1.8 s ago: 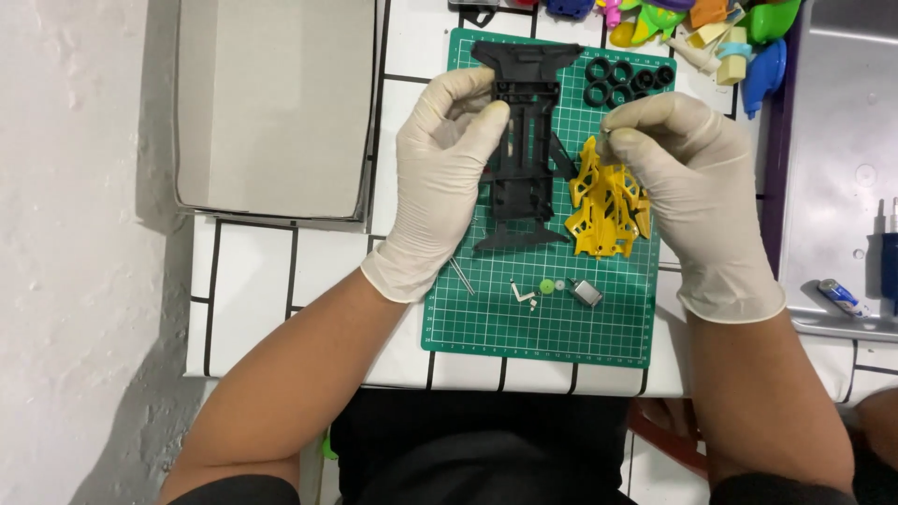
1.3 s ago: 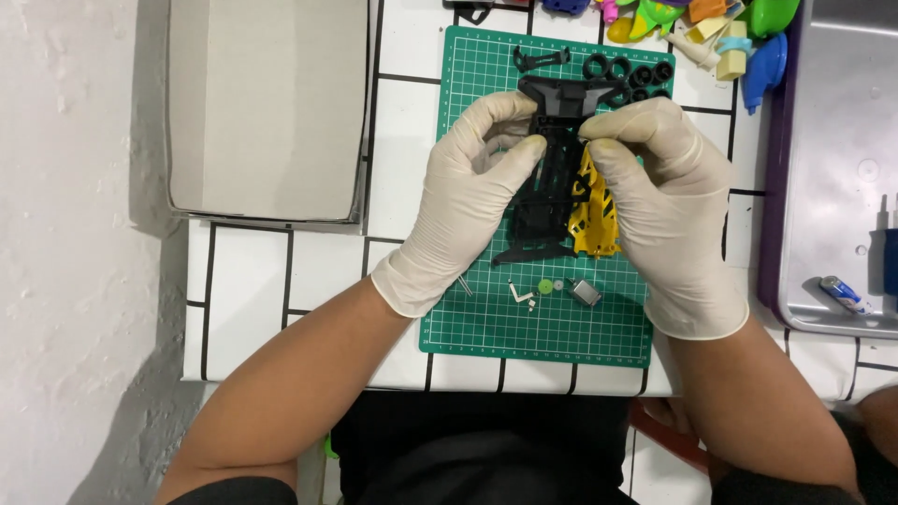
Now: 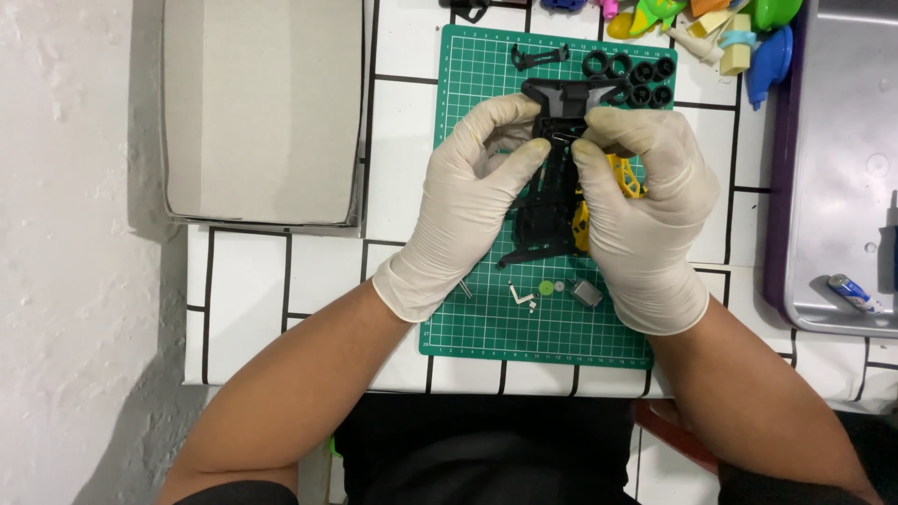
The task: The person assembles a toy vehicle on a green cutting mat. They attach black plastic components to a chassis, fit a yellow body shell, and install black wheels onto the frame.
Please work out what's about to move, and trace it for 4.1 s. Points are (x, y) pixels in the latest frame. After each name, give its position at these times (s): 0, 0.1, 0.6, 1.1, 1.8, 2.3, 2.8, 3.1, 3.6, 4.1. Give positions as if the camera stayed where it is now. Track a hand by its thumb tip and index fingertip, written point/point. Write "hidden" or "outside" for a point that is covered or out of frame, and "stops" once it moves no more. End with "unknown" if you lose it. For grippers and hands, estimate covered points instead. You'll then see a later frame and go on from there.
black toy car chassis: (551, 177) (551, 177) (548, 183) (543, 184) (527, 179) (532, 187) (530, 188) (517, 181) (520, 177) (522, 170)
small metal contact strip: (563, 137) (561, 137) (556, 142) (553, 140) (533, 138) hidden hidden hidden hidden hidden
black plastic cover piece: (555, 156) (555, 156) (555, 156) (555, 156) (555, 156) (555, 156) (555, 156) (555, 156) (566, 159) (657, 69)
left hand: (543, 149)/(537, 108) (543, 148)/(537, 109) (545, 150)/(536, 114) (539, 146)/(539, 114) (519, 131)/(515, 109) (529, 143)/(526, 121) (523, 142)/(518, 128) (510, 130)/(503, 120) (514, 126)/(507, 109) (511, 117)/(506, 99)
right hand: (583, 136)/(599, 119) (583, 133)/(595, 120) (570, 133)/(571, 138) (573, 135)/(568, 140) (557, 152)/(573, 113) (557, 147)/(573, 109) (558, 149)/(567, 104) (594, 148)/(583, 134) (561, 167)/(579, 156) (642, 96)/(666, 53)

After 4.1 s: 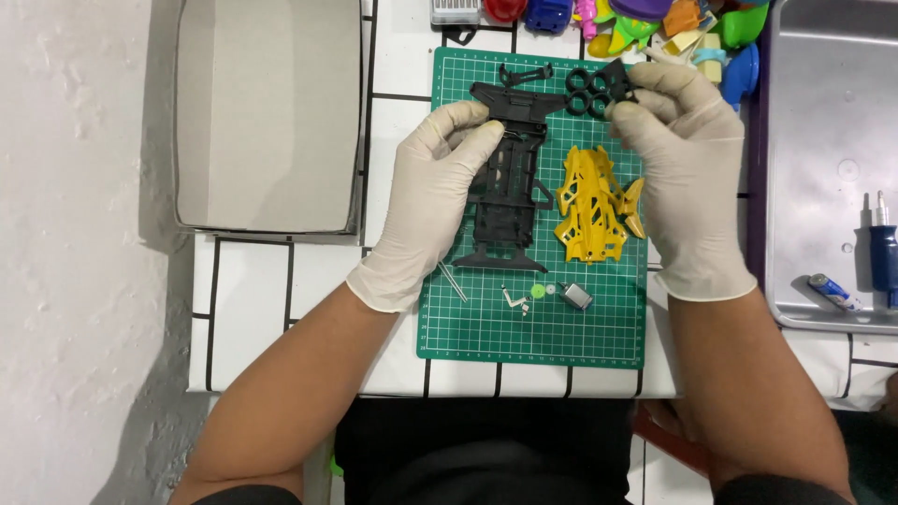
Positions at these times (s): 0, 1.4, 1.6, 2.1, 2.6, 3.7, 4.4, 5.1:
black toy car chassis: (508, 178) (515, 186) (515, 186) (523, 192) (526, 191) (526, 183) stops
black plastic cover piece: (617, 81) (653, 75) (641, 82) (546, 137) (542, 136) (541, 132) (533, 134) (529, 138)
left hand: (496, 130)/(491, 114) (507, 140)/(502, 120) (506, 141)/(504, 123) (514, 146)/(512, 128) (510, 143)/(509, 127) (508, 149)/(513, 120) (509, 152)/(518, 124) (497, 136)/(518, 124)
right hand: (616, 109)/(635, 69) (644, 107)/(623, 85) (638, 112)/(621, 98) (562, 148)/(569, 127) (565, 160)/(562, 133) (561, 142)/(565, 120) (551, 148)/(551, 131) (545, 155)/(549, 138)

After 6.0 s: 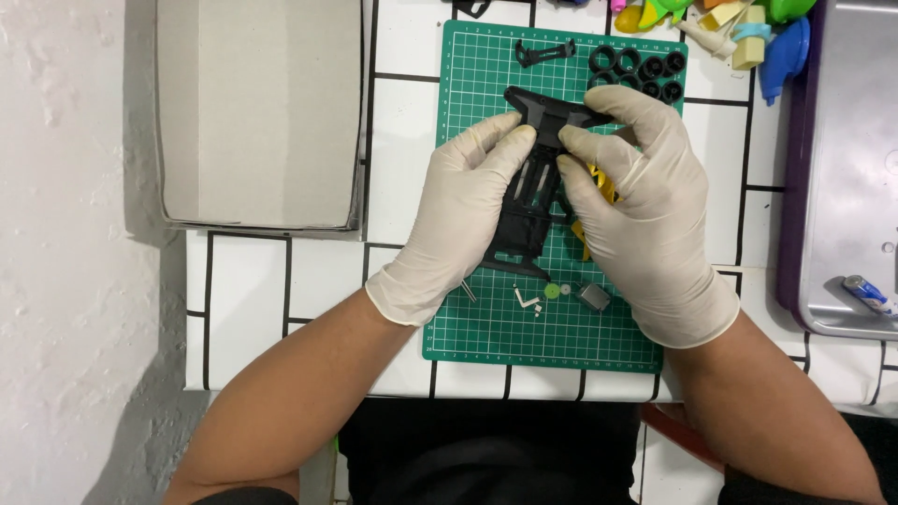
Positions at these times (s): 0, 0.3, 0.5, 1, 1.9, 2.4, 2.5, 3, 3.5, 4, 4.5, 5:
black toy car chassis: (533, 185) (532, 184) (531, 176) (554, 181) (567, 180) (558, 182) (557, 185) (554, 169) (553, 189) (551, 195) stops
black plastic cover piece: (549, 133) (546, 134) (552, 131) (565, 143) (577, 145) (571, 142) (572, 142) (564, 107) (575, 129) (571, 137) stops
left hand: (527, 134)/(525, 112) (523, 134)/(519, 111) (520, 130)/(512, 103) (534, 149)/(536, 117) (555, 155)/(552, 117) (545, 145)/(540, 119) (548, 146)/(540, 127) (535, 139)/(530, 92) (543, 145)/(548, 96) (541, 154)/(542, 117) (545, 155)/(544, 122) (542, 144)/(542, 114)
right hand: (570, 153)/(570, 134) (566, 150)/(567, 128) (563, 141)/(633, 75) (594, 153)/(615, 125) (615, 149)/(620, 138) (599, 151)/(609, 137) (597, 147)/(607, 136) (630, 115)/(659, 70) (569, 164)/(596, 89) (575, 167)/(585, 100) (582, 165)/(589, 102) (577, 165)/(584, 127)

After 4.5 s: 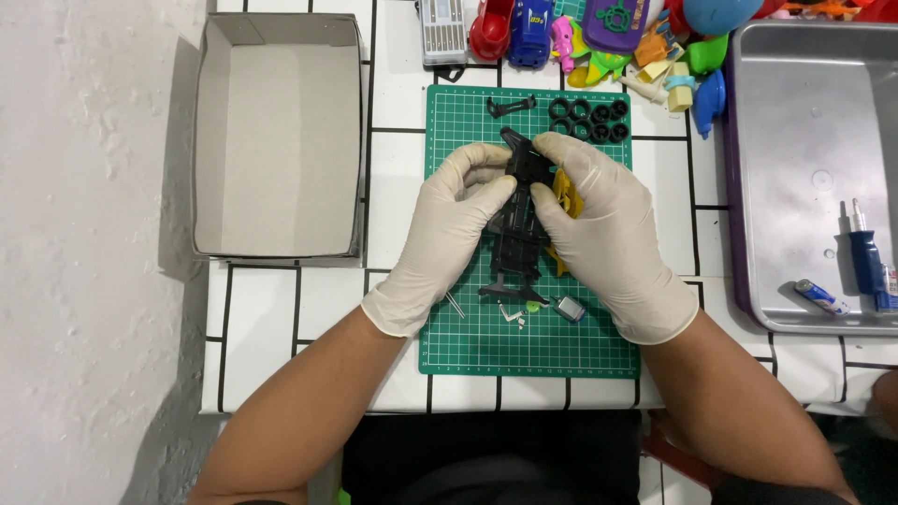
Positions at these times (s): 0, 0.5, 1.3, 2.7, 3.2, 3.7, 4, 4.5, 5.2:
black toy car chassis: (519, 217) (516, 218) (508, 214) (503, 186) stops
black plastic cover piece: (532, 168) (531, 169) (508, 176) (515, 185) (515, 185) (515, 185) hidden hidden hidden
yellow car body shell: (565, 217) (565, 217) (565, 217) (565, 217) (565, 217) (565, 217) (565, 217) (587, 244) (579, 224)
yellow spoiler wing: hidden hidden hidden (612, 215) (612, 215) (620, 226) (614, 217) (637, 232) (606, 221)
left hand: (511, 183)/(509, 157) (507, 174)/(506, 151) (457, 152)/(461, 121) (476, 206)/(482, 211) (473, 215)/(484, 215) (489, 206)/(491, 192) (525, 203)/(528, 173) (640, 263)/(655, 210) (590, 257)/(600, 182)
right hand: (541, 189)/(540, 139) (537, 189)/(537, 158) (519, 189)/(520, 160) (643, 153)/(633, 149) (643, 160)/(625, 159) (636, 246)/(623, 211) (624, 242)/(619, 213) (650, 229)/(630, 218) (612, 228)/(615, 212)

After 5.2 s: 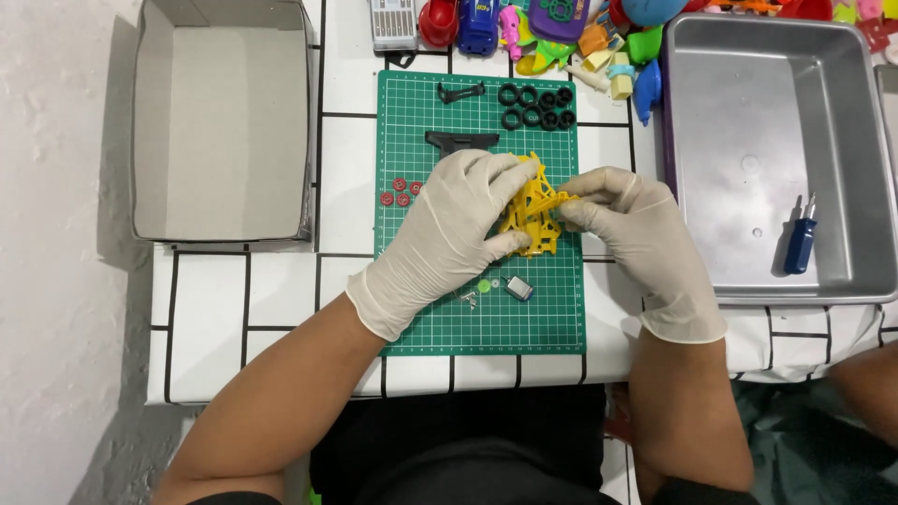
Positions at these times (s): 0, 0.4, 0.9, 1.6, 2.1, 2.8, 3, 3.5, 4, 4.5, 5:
yellow car body shell: (529, 208) (532, 209) (536, 201) (549, 163) (485, 89) (511, 122) (512, 123) (521, 138) (526, 124) (537, 143) (538, 143)
yellow spoiler wing: (550, 202) (548, 198) (551, 190) (573, 166) (538, 165) (502, 189) (500, 191) (503, 191) (506, 188) (515, 190) (517, 191)
left hand: (532, 235)/(537, 161) (533, 257)/(539, 165) (534, 247)/(548, 161) (544, 216)/(502, 99) (478, 142)/(473, 111) (483, 162)/(478, 132) (484, 164)/(477, 130) (496, 170)/(487, 140) (512, 177)/(500, 139) (509, 186)/(507, 135) (528, 196)/(505, 142)
right hand: (550, 206)/(555, 191) (556, 204)/(556, 207) (556, 191)/(555, 194) (587, 171)/(581, 153) (545, 163)/(553, 133) (507, 196)/(522, 180) (505, 197)/(520, 183) (507, 187)/(523, 177) (522, 177)/(535, 172) (521, 190)/(559, 143) (523, 191)/(549, 166)

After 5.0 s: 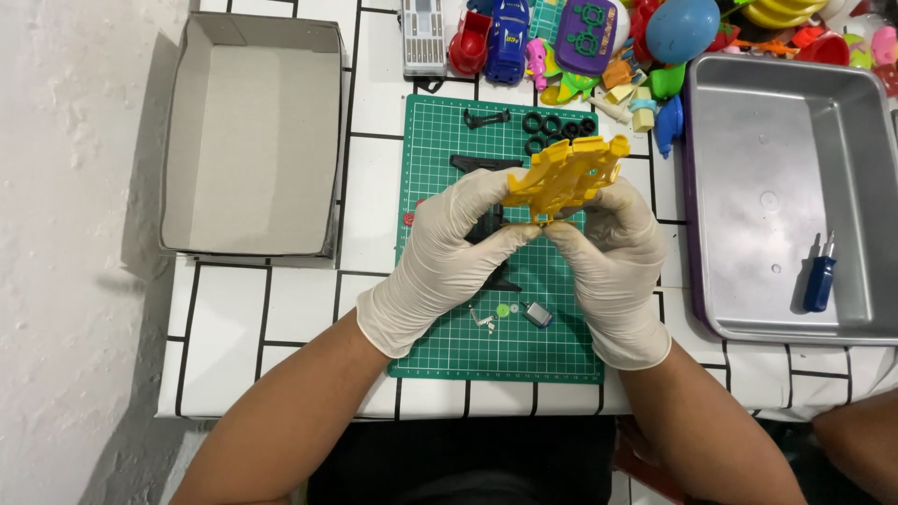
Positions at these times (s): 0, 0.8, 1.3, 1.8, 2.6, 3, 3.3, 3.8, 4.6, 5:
yellow car body shell: (565, 175) (552, 139) (572, 203) (564, 222) (552, 231) stops
yellow spoiler wing: (543, 222) (531, 214) (577, 255) (569, 270) (552, 271) stops
black rubber tire: (535, 146) (535, 146) (535, 146) (535, 146) (535, 146) (535, 146) (546, 146) (545, 145) (521, 179) (528, 182)
black wheel rim: (588, 150) (588, 150) (588, 150) (588, 150) (588, 150) (588, 150) (593, 148) (596, 152) (535, 181) (539, 181)
left hand: (554, 227)/(535, 174) (533, 216)/(507, 123) (469, 178)/(439, 104) (451, 167)/(419, 98) (473, 164)/(473, 134) (526, 168)/(536, 160) (541, 154)/(538, 141) (538, 152)/(544, 128) (528, 185)/(532, 156) (524, 183)/(533, 158)
right hand: (550, 221)/(577, 198) (567, 198)/(581, 163) (598, 236)/(599, 218) (591, 250)/(591, 237) (607, 207)/(605, 194) (593, 161)/(594, 134) (600, 160)/(596, 135) (593, 159)/(591, 140) (532, 191)/(549, 164) (534, 188)/(553, 164)

